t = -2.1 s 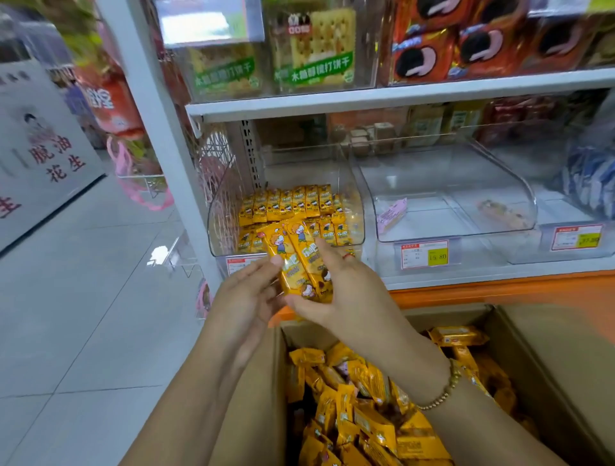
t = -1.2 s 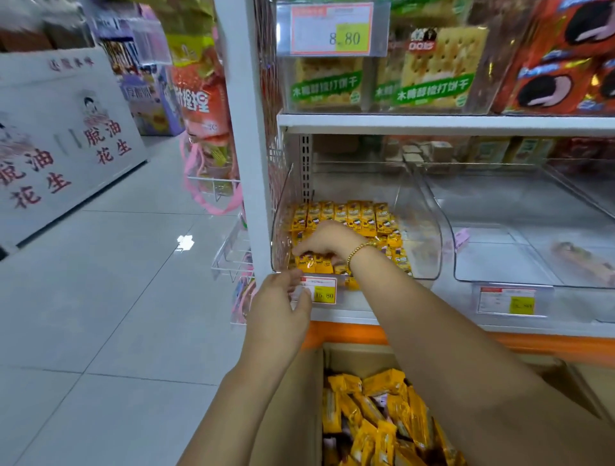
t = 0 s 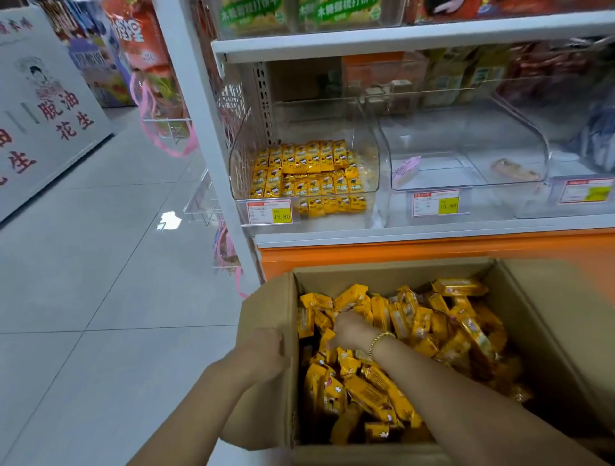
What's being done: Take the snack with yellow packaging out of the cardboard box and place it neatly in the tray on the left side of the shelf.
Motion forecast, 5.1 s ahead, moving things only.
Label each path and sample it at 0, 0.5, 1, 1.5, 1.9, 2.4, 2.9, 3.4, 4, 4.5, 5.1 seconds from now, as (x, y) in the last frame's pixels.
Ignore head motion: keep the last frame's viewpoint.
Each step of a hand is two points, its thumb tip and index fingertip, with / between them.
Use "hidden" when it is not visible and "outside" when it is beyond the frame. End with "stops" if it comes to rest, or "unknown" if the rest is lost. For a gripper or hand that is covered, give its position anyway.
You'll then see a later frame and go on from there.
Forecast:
yellow snack packet pair: (332, 344) (339, 338) (337, 270) (310, 210) (305, 175) (303, 188) (295, 183) stops
yellow snack packet pair: hidden hidden hidden hidden hidden hidden hidden hidden (343, 309) (328, 320) (361, 268)
left hand: (288, 354)/(280, 348) (298, 340)/(290, 340) (346, 289)/(329, 247) (318, 215)/(327, 209) (319, 189)/(312, 194) (276, 213)/(273, 190) (277, 218)/(278, 193) (281, 279)/(285, 278) (296, 341)/(283, 336) (297, 339)/(285, 332) (347, 268)/(356, 266)
right hand: (323, 342)/(340, 333) (335, 330)/(344, 321) (343, 252)/(341, 257) (305, 242)/(326, 197) (303, 212)/(312, 166) (315, 162)/(286, 174) (309, 166)/(302, 166) (335, 262)/(341, 263) (345, 315)/(359, 314) (323, 330)/(340, 338) (378, 262)/(350, 266)

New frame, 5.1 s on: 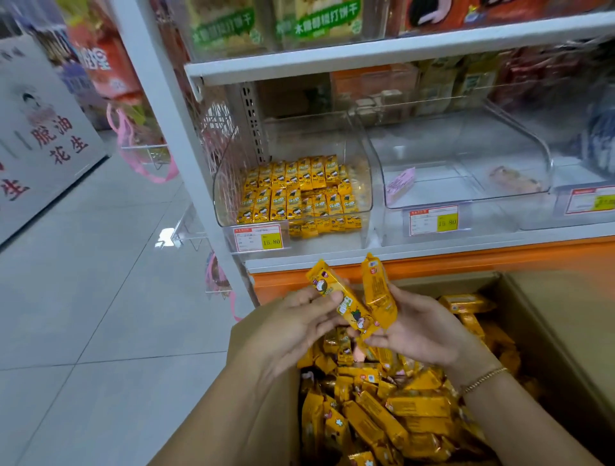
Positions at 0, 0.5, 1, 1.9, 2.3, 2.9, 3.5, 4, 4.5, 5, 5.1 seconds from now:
yellow snack packet pair: (357, 296) (356, 278) (360, 256) (317, 235) (309, 171) (313, 199) (318, 201) stops
yellow snack packet pair: hidden hidden hidden hidden hidden hidden hidden (368, 430) (355, 422) (357, 331) (357, 312)
left hand: (342, 298)/(352, 293) (348, 268)/(362, 271) (348, 282)/(344, 269) (309, 227)/(312, 231) (281, 232)/(278, 212) (274, 261)/(282, 225) (293, 351)/(282, 356) (299, 363)/(287, 374) (290, 360)/(279, 365) (343, 330)/(328, 302) (341, 309)/(330, 279)
right hand: (375, 288)/(345, 292) (367, 295)/(384, 277) (382, 281)/(391, 257) (318, 266)/(330, 206) (303, 185)/(331, 183) (309, 201)/(330, 206) (352, 383)/(380, 375) (373, 411)/(379, 383) (351, 451)/(362, 389) (359, 366)/(353, 302) (353, 347)/(352, 279)

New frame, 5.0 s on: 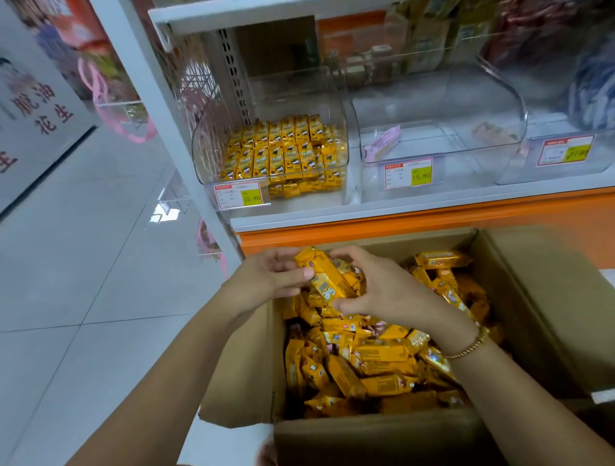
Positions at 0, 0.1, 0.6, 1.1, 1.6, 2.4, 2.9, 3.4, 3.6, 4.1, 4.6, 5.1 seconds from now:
yellow snack packet pair: (329, 276) (327, 257) (313, 195) (280, 145) (280, 133) (327, 101) (314, 119) (315, 148) (312, 157) (326, 154) stops
left hand: (314, 273)/(305, 252) (310, 252)/(304, 230) (301, 198)/(304, 194) (235, 148)/(252, 145) (273, 143)/(287, 139) (298, 117)/(308, 120) (308, 176)/(310, 157) (306, 179)/(310, 138) (307, 180)/(312, 146) (308, 133)/(296, 160) (286, 298)/(285, 284) (281, 308)/(283, 293)
right hand: (329, 305)/(327, 251) (323, 288)/(324, 228) (326, 193)/(325, 169) (325, 151)/(329, 135) (294, 139)/(292, 121) (320, 122)/(337, 99) (313, 152)/(311, 130) (313, 152)/(315, 149) (315, 153)/(318, 159) (352, 175)/(358, 185) (391, 300)/(398, 271) (396, 317)/(389, 285)

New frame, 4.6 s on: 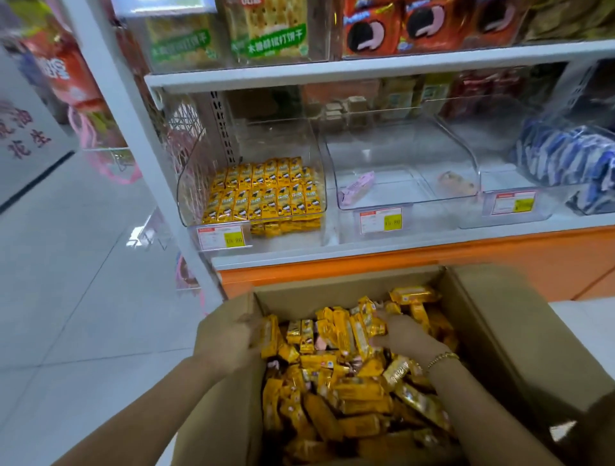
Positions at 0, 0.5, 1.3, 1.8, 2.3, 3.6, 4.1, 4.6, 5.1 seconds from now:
yellow snack packet: hidden (369, 343) (345, 267) (310, 215) (264, 181) (268, 186) (257, 208) (263, 204) (263, 204)
yellow snack packet: hidden (374, 321) (364, 250) (336, 191) (306, 148) hidden (263, 159) (233, 176) (218, 174)
left hand: (266, 340)/(265, 324) (260, 349)/(263, 333) (336, 241)/(359, 252) (297, 183)/(316, 185) (268, 163)/(263, 176) (272, 178)/(263, 167) (232, 226)/(224, 198) (223, 224)/(215, 197) (221, 224)/(217, 198)
right hand: (368, 339)/(375, 309) (374, 357)/(367, 323) (369, 280)/(361, 251) (346, 214)/(353, 189) (305, 149)/(307, 135) (310, 157)/(311, 163) (248, 204)/(255, 178) (232, 184)/(226, 168) (221, 186)/(214, 173)

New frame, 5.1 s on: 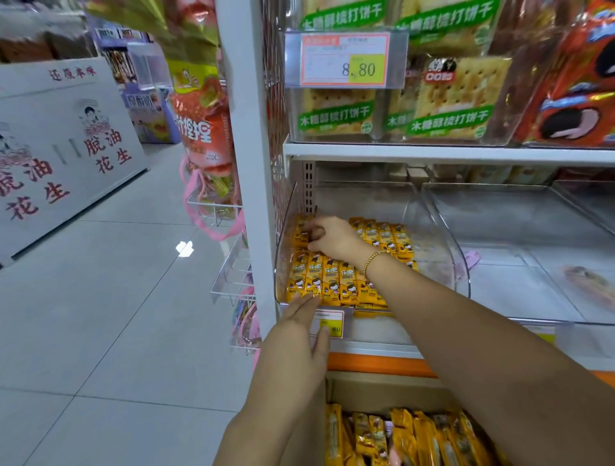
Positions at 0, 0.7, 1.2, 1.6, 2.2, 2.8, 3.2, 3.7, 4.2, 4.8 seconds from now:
yellow snack packet pair: (369, 433) (369, 433) (365, 428) (365, 431) (426, 395) (362, 254) (332, 231) (325, 231) stops
left hand: (326, 313)/(322, 278) outside/(317, 458) outside/(315, 431) outside/(315, 444) (426, 416)/(440, 407) (326, 334)/(328, 304) (324, 323)/(330, 288) (338, 340)/(346, 341) outside/(320, 431) outside/(318, 441)
right hand: (309, 248)/(302, 231) (391, 444)/(393, 426) (353, 435)/(387, 416) (359, 461)/(387, 428) (440, 456)/(447, 392) (369, 265)/(381, 248) (329, 229)/(347, 236) (338, 232)/(344, 245) (342, 442)/(349, 441) (338, 452)/(333, 456)

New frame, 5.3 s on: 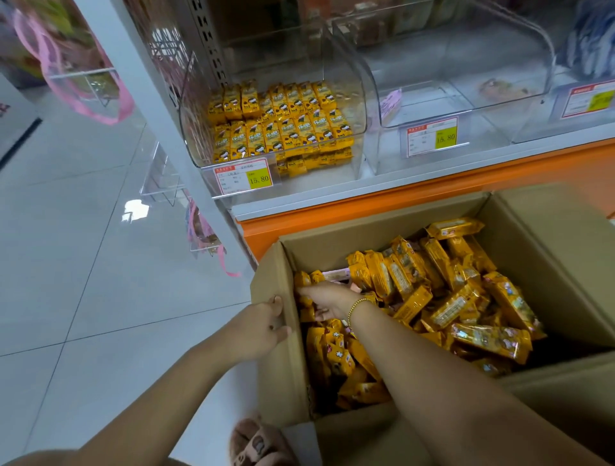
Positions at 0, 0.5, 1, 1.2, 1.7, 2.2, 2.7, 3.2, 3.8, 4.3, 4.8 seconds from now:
yellow snack packet pair: (307, 288) (303, 289) (374, 260) (379, 254) (372, 255) (371, 233) (355, 235) (273, 153) (277, 82) (271, 89) (271, 89)
left hand: (292, 322)/(281, 289) (289, 319)/(277, 321) (358, 268)/(363, 270) (352, 261)/(358, 261) (338, 248)/(349, 255) (356, 249)/(331, 227) (332, 234)/(329, 224) (296, 168)/(296, 164) (244, 157)/(248, 139) (247, 146)/(253, 152) (307, 232)/(300, 245)
right hand: (299, 288)/(303, 295) (301, 289)/(299, 289) (399, 274)/(355, 260) (416, 250)/(387, 249) (422, 241)/(399, 227) (417, 238)/(406, 226) (397, 221)/(387, 215) (289, 181)/(291, 153) (272, 93)/(299, 76) (271, 75)/(273, 83) (341, 235)/(350, 234)

